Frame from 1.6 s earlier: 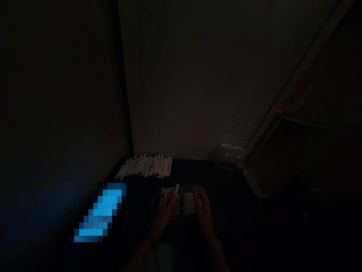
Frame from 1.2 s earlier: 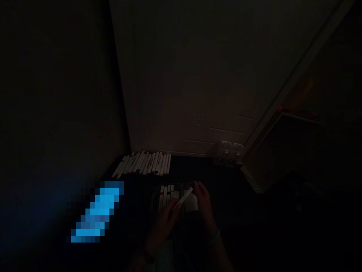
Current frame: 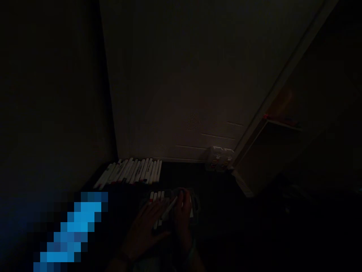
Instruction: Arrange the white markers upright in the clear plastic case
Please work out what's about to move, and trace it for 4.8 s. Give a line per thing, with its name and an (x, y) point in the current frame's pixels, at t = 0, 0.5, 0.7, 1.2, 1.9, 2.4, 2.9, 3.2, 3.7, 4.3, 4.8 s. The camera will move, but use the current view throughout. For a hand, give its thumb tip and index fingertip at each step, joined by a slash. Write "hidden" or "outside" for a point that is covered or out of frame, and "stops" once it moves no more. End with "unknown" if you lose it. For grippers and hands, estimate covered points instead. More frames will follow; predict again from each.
white marker with dark cap: (170, 206) (169, 208) (168, 209) (166, 213) (165, 212) (165, 213) (167, 213) (168, 213) (169, 212) (175, 209) (171, 214)
left hand: (165, 231)/(168, 206) (165, 229)/(169, 208) (164, 229)/(167, 208) (163, 228)/(166, 214) (163, 228)/(165, 215) (163, 229)/(166, 215) (165, 229)/(168, 216) (164, 230)/(166, 216) (165, 236)/(165, 206) (162, 241)/(163, 210) (151, 236)/(154, 210)

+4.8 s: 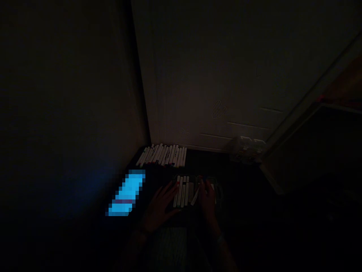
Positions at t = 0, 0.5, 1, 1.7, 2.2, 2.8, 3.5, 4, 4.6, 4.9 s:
left hand: (179, 209)/(181, 189) (190, 207)/(187, 180) (193, 206)/(192, 190) (193, 208)/(194, 196) (195, 210)/(196, 201) (193, 206)/(195, 196) (194, 207)/(194, 191) (194, 206)/(191, 194) (193, 204)/(192, 193) (193, 205)/(192, 197)

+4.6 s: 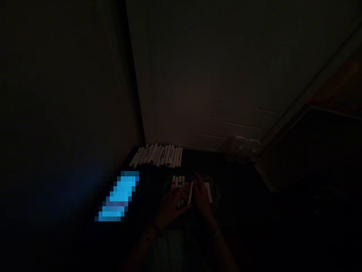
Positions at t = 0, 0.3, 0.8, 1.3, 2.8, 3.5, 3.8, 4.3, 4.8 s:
left hand: (189, 205)/(189, 193) (190, 207)/(189, 198) (190, 208)/(189, 198) (190, 208)/(187, 201) (182, 204)/(185, 188) (172, 207)/(175, 192) (173, 213)/(174, 189) (173, 211)/(175, 192) (187, 211)/(190, 194)

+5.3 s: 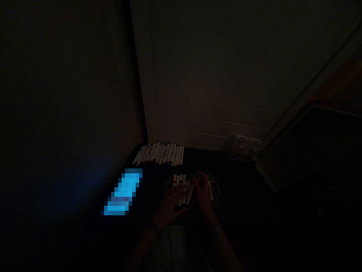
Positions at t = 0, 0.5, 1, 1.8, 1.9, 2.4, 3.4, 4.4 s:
left hand: (187, 208)/(189, 192) (186, 209)/(189, 192) (187, 209)/(188, 192) (191, 208)/(191, 192) (191, 208)/(195, 195) (192, 213)/(196, 201) stops

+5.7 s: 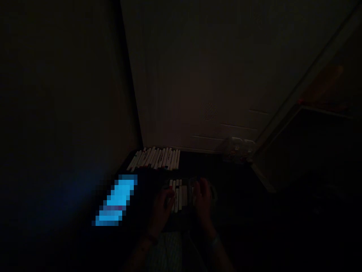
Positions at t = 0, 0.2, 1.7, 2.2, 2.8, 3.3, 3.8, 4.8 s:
white marker with dark cap: (193, 193) (190, 193) (188, 192) (187, 193) (186, 193) (186, 193) (188, 188) (187, 197)
left hand: (174, 197)/(174, 193) (175, 198)/(175, 193) (188, 206)/(193, 201) (183, 203)/(185, 198) (187, 198)/(190, 191) (188, 193)/(189, 188) (188, 178)/(191, 173) (193, 188)/(185, 166)
right hand: (199, 184)/(199, 179) (192, 190)/(191, 183) (191, 185)/(188, 182) (191, 185)/(184, 184) (185, 202)/(184, 192) (186, 200)/(190, 192) (187, 195)/(195, 186) (193, 179)/(189, 180)

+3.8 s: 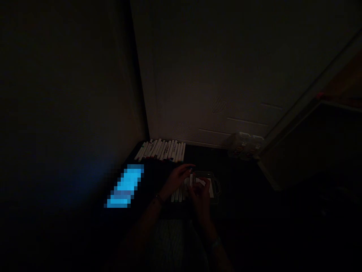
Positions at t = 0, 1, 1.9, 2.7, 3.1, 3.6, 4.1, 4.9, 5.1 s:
white marker with dark cap: (191, 181) (190, 189) (191, 188) (188, 187) stops
left hand: (192, 171)/(195, 166) (197, 181)/(189, 158) (186, 205)/(189, 190) (185, 204)/(190, 189) (185, 205)/(191, 192) (185, 205)/(191, 193) stops
right hand: (190, 187)/(198, 179) (197, 172)/(192, 172) (194, 172)/(192, 170) (190, 172)/(190, 170) (189, 173)/(190, 171) (196, 174)/(195, 171) (195, 183)/(190, 173) stops

